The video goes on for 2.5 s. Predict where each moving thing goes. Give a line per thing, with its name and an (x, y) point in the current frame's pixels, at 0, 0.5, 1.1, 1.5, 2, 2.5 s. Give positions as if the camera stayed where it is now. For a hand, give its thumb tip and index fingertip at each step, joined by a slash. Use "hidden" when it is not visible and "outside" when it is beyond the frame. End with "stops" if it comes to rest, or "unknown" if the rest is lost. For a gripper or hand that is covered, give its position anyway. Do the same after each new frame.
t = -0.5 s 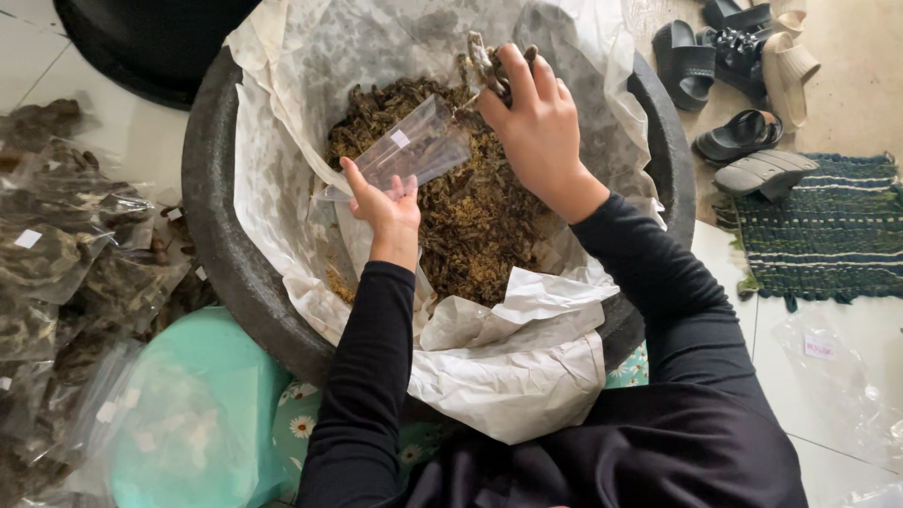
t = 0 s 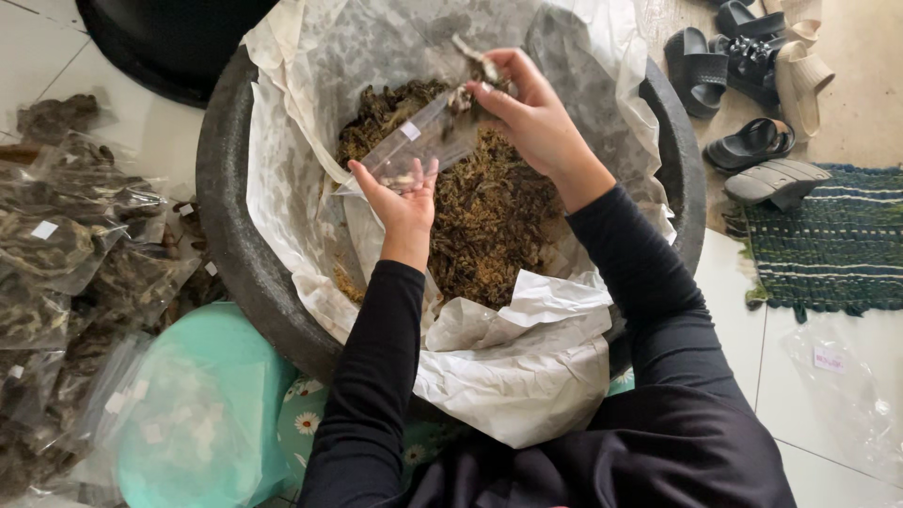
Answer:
small clear plastic bag with white label: (413, 145) (399, 152) (398, 142) (382, 160) (368, 164) (372, 165)
handful of dried brown strips: (480, 76) (445, 100) (449, 96) (375, 158) (374, 169) (380, 170)
left hand: (351, 164)/(374, 171) (342, 168)/(374, 162) (334, 177)/(372, 171) (306, 165)/(330, 137) (308, 164)/(325, 144) (308, 175)/(324, 146)
right hand: (478, 95)/(478, 61) (438, 115)/(435, 86) (477, 85)/(479, 80) (469, 53)/(461, 50) (434, 296)/(388, 270) (455, 282)/(425, 267)

